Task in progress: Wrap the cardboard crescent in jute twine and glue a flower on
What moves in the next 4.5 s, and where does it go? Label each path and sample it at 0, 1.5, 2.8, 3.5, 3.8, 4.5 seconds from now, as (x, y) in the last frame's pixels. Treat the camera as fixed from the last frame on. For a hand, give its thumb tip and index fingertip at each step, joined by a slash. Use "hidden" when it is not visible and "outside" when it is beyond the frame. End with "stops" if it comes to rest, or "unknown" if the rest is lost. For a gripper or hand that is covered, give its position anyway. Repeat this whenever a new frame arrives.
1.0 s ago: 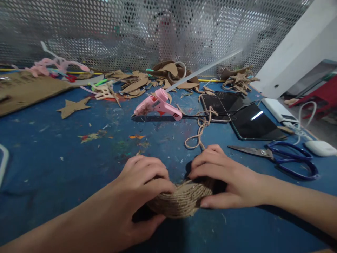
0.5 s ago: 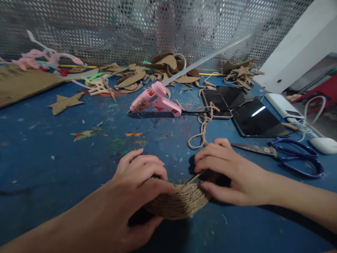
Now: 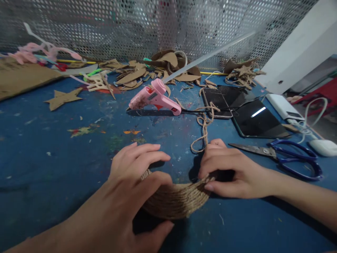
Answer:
twine-covered cardboard crescent: (176, 202) (190, 198) (152, 188) (157, 198) (165, 186) (172, 185)
loose jute twine strand: (204, 134) (203, 132) (210, 148) (220, 143) (232, 132) (247, 154)
left hand: (158, 208)/(170, 188) (172, 202)/(183, 195) (147, 196)/(155, 163) outside/(168, 153) (174, 247)/(183, 150) outside/(174, 167)
right hand: (205, 186)/(203, 185) (206, 186)/(199, 189) (186, 227)/(188, 215) (214, 188)/(220, 176) (231, 161)/(241, 159) (197, 211)/(192, 207)

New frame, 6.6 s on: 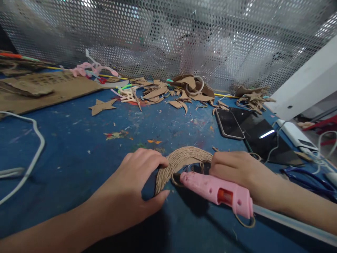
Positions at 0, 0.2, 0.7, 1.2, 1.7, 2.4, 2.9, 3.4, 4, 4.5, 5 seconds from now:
twine-covered cardboard crescent: (182, 157) (181, 157) (182, 155) (183, 156) (182, 155) (183, 155) (184, 155) (184, 155) (180, 158) (186, 156) (191, 155)
loose jute twine strand: (202, 167) (202, 167) (202, 167) (202, 167) (202, 167) (202, 167) (202, 167) (202, 167) (202, 167) (225, 166) (236, 181)
pink hot glue gun: (219, 191) (217, 192) (219, 197) (220, 191) (222, 185) (234, 183) (244, 190) (238, 111) (146, 111) (150, 111) (150, 111)
left hand: (161, 188)/(168, 170) (159, 189)/(166, 176) (159, 207)/(175, 184) (159, 205)/(173, 183) (155, 203)/(172, 184) (156, 199)/(173, 183) (157, 198)/(173, 183) (160, 204)/(172, 183) (162, 200)/(169, 172) (171, 189)/(175, 170) (180, 180)/(183, 185)
right hand: (216, 180)/(224, 189) (215, 183)/(223, 191) (219, 178)/(224, 190) (220, 174)/(226, 185) (224, 170)/(224, 178) (240, 166)/(246, 181) (248, 173)/(252, 186) (213, 119)/(216, 119) (147, 127)/(157, 117) (214, 203)/(214, 197) (234, 213)/(234, 218)

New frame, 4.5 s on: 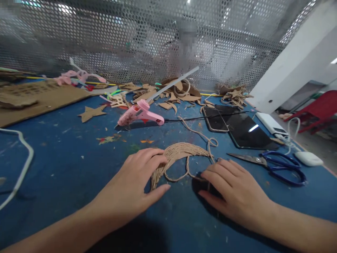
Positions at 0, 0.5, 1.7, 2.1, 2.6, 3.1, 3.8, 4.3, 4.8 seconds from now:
twine-covered cardboard crescent: (177, 151) (181, 150) (181, 150) (173, 153) stops
loose jute twine strand: (211, 156) (221, 168) (258, 167) (263, 167) (258, 161) (254, 160) (252, 163) (251, 164) (254, 164)
left hand: (165, 182)/(168, 165) (173, 173)/(175, 177) (170, 175)/(174, 177) (166, 178)/(165, 156) (167, 173)/(167, 152) (168, 170)/(167, 154) (165, 167)/(168, 153) (161, 167)/(167, 154) (167, 162)/(168, 151)
right hand: (203, 188)/(203, 183) (220, 193)/(221, 198) (281, 134)/(272, 141) (183, 179)/(183, 177) (185, 165)/(185, 167) (181, 155)/(184, 160) (180, 161)/(179, 163) (185, 164)/(182, 164) (183, 166)/(182, 166)

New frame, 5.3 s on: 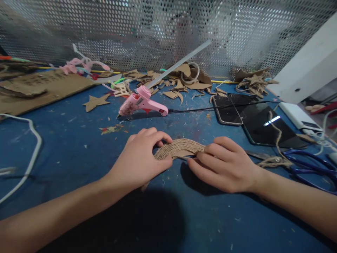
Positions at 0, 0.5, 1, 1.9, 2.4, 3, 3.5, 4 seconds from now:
twine-covered cardboard crescent: (178, 148) (177, 150) (174, 154) (168, 156) (166, 165) (173, 217) (162, 227) (167, 207)
loose jute twine strand: (276, 161) (271, 159) (271, 161) (261, 156) (266, 156) (235, 171) stops
pink hot glue gun: (141, 103) (141, 103) (141, 103) (141, 103) (141, 103) (138, 104) (166, 33) (254, 168)
left hand: (166, 155)/(172, 146) (175, 157)/(176, 146) (172, 160)/(176, 143) (170, 161)/(177, 150) (175, 165)/(173, 157) (185, 202)/(191, 157) (148, 250)/(187, 176) (151, 211)/(171, 152)
right hand: (196, 166)/(192, 163) (193, 164)/(190, 162) (199, 171)/(195, 171) (201, 164)/(202, 167) (199, 151)/(200, 153) (154, 112)/(156, 99) (151, 61)/(161, 72) (220, 190)/(210, 180)

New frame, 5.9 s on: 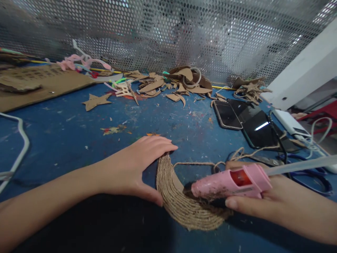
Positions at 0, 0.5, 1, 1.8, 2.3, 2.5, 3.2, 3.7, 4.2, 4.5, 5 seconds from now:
twine-covered cardboard crescent: (179, 204) (181, 204) (181, 206) (192, 201) (195, 210) stops
loose jute twine strand: (224, 164) (224, 164) (224, 164) (243, 146) (235, 145) (233, 149) stops
pink hot glue gun: (233, 183) (249, 189) (199, 82) (150, 101) stops
left hand: (162, 208)/(178, 150) (161, 208)/(178, 149) (165, 215)/(178, 156) (175, 218)/(175, 163) (184, 200)/(180, 181) (180, 194)/(186, 185) (180, 195)/(186, 186) (178, 193)/(181, 191) (176, 193)/(179, 195) (175, 193)/(179, 196) (174, 193)/(180, 199)
right hand: (224, 202)/(210, 190) (244, 211)/(226, 196) (186, 90)/(196, 101) (199, 166)/(195, 159) (219, 186)/(212, 192) (222, 191)/(213, 196) (228, 192)/(211, 198) (223, 190)/(210, 190) (223, 196)/(210, 196) (221, 193)/(210, 195) (223, 193)/(210, 196)

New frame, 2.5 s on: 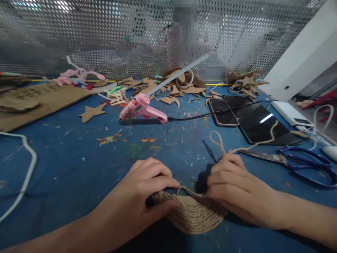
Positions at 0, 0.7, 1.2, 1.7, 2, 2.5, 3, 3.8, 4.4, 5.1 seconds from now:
twine-covered cardboard crescent: (192, 215) (192, 213) (193, 213) (192, 214) (192, 215) (192, 214) (193, 215) (195, 213) (196, 208) (196, 204)
loose jute twine strand: (224, 150) (224, 152) (224, 152) (224, 152) (224, 151) (224, 152) (225, 152) (225, 150) (228, 147) (233, 152)
left hand: (175, 199)/(182, 190) (176, 200)/(182, 191) (174, 198)/(177, 196) (172, 199)/(176, 200) (171, 198)/(176, 201) (171, 198)/(177, 204) (171, 198)/(179, 204) (181, 214)/(188, 193) (168, 211)/(184, 199) (175, 203)/(193, 196)
right hand: (215, 195)/(208, 200) (221, 195)/(207, 202) (218, 193)/(205, 194) (217, 200)/(206, 200) (216, 196)/(206, 199) (217, 196)/(206, 200) (217, 198)/(206, 202) (217, 202)/(211, 199) (232, 232)/(208, 194) (222, 227)/(206, 196)

